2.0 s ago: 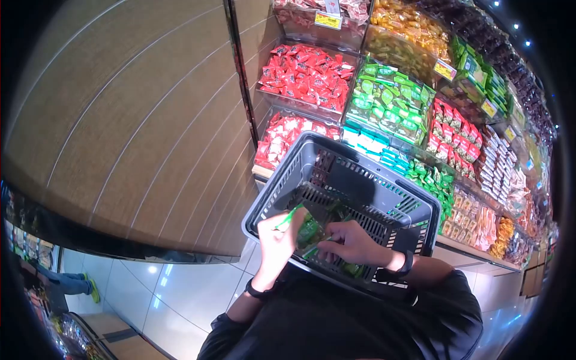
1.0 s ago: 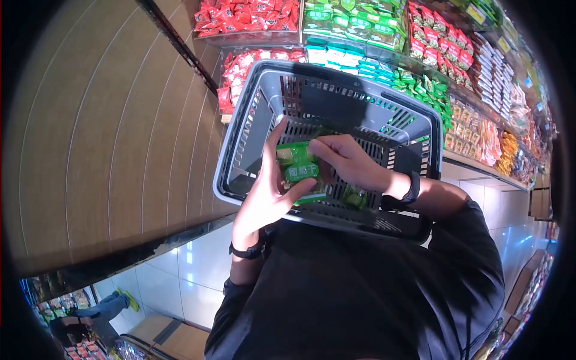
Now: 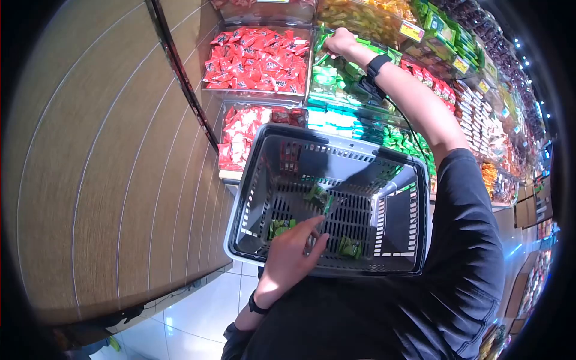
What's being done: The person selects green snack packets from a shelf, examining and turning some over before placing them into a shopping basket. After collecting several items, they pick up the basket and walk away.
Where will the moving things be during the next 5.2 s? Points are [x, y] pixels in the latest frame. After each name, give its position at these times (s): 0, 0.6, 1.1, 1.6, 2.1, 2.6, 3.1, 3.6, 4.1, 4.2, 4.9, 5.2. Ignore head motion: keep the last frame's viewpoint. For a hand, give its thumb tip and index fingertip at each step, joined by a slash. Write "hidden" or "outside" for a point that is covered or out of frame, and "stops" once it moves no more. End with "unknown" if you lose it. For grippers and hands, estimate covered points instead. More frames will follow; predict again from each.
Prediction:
green snack packet: [320, 199] [320, 199] [320, 199] [312, 199] [318, 190] [331, 169] [390, 147] [376, 146] [364, 148] [366, 143] [378, 148] [381, 147]
green snack packet: [282, 229] [282, 229] [282, 229] [282, 229] [280, 230] [356, 198] [434, 134] [417, 143] [375, 129] [369, 125] [376, 127] [382, 129]
left hand: [324, 238]/[321, 218] [324, 238]/[323, 219] [317, 258]/[320, 255] [320, 265]/[329, 259] [327, 258]/[335, 252] [298, 225]/[242, 174] [383, 121]/[388, 116] [358, 134]/[365, 138] [348, 145]/[342, 128] [344, 140]/[341, 128] [349, 143]/[341, 130] [352, 146]/[343, 132]
right hand: [323, 45]/[326, 50] [321, 53]/[325, 53] [323, 143]/[325, 139] [316, 210]/[319, 189] [285, 238]/[283, 220] [326, 198]/[321, 165] [397, 140]/[391, 124] [384, 144]/[378, 134] [373, 152]/[365, 150] [380, 145]/[371, 147] [384, 138]/[384, 146] [388, 134]/[390, 146]

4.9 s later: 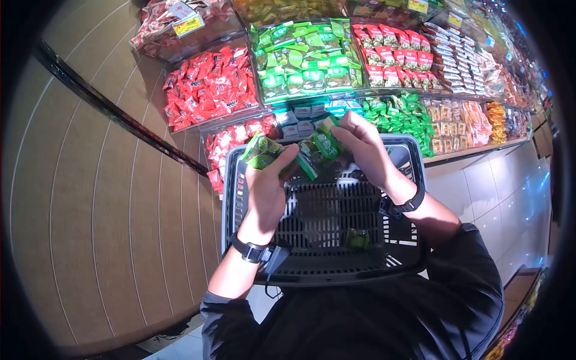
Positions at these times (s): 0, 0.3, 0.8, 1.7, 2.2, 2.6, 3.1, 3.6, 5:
green snack packet: [320, 148] [324, 146] [327, 150] [347, 37] [352, 42] [348, 47] [348, 47] hidden hidden
green snack packet: [263, 152] [266, 154] [293, 162] [290, 177] [290, 182] [286, 188] [289, 194] [266, 159] [246, 97]
left hand: [294, 150]/[285, 138] [298, 152]/[287, 140] [310, 155]/[304, 142] [309, 158]/[325, 158] [314, 160]/[328, 159] [306, 157]/[325, 155] [318, 170]/[335, 152] [321, 160]/[328, 153] [299, 283]/[290, 274]
right hand: [335, 129]/[339, 138] [340, 122]/[347, 134] [328, 131]/[328, 131] [344, 36]/[351, 25] [352, 41]/[360, 37] [356, 33]/[362, 27] [335, 155]/[334, 156] [332, 129]/[334, 132] [264, 82]/[272, 87]

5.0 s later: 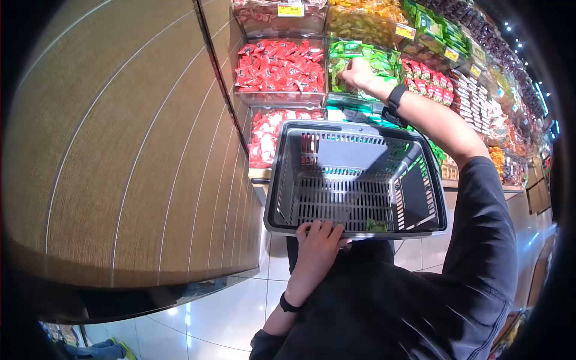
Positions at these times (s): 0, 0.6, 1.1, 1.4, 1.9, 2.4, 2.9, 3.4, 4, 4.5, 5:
green snack packet: [376, 226] [376, 226] [376, 226] [376, 226] [376, 226] [367, 219] [391, 182] [398, 184] [414, 93] [404, 94] [405, 93]
left hand: [346, 241]/[341, 228] [341, 242]/[340, 227] [346, 240]/[341, 227] [345, 242]/[341, 230] [343, 251]/[344, 237] [339, 257]/[343, 241] [380, 192]/[375, 185] [392, 200]/[395, 200] [357, 211]/[345, 202] [359, 225]/[344, 219] [357, 223]/[346, 219]
right hand: [339, 75]/[344, 80] [337, 74]/[342, 81] [337, 77]/[341, 78] [330, 77]/[342, 81] [389, 204]/[384, 195] [373, 230]/[379, 226] [404, 203]/[392, 191] [408, 166]/[408, 168] [412, 93]/[419, 99] [401, 93]/[409, 99] [402, 96]/[410, 99]

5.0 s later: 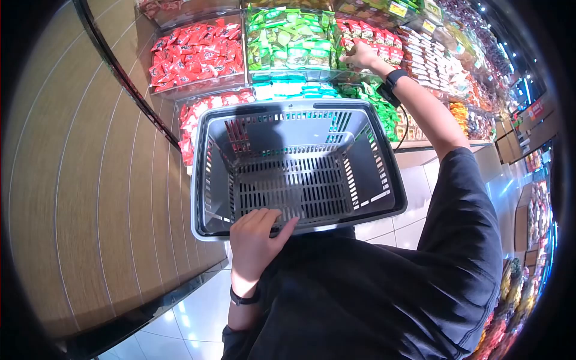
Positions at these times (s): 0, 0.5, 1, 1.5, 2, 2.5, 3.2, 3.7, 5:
gray plastic shopping basket: [295, 171] [295, 171] [295, 171] [315, 175] [342, 197] [337, 179] [287, 194] [304, 233] [298, 232]
left hand: [291, 220]/[278, 218] [290, 217]/[279, 214] [278, 222]/[270, 221] [215, 213]/[207, 198] [256, 236]/[250, 222] [258, 204]/[249, 198] [216, 220]/[211, 220] [245, 261]/[232, 259] outside
right hand: [340, 59]/[351, 62] [338, 55]/[348, 60] [372, 65]/[374, 63] [400, 211]/[400, 197] [416, 236]/[421, 225] [406, 197]/[412, 211] [383, 209]/[388, 223] [368, 236]/[373, 243] [349, 292]/[347, 290]

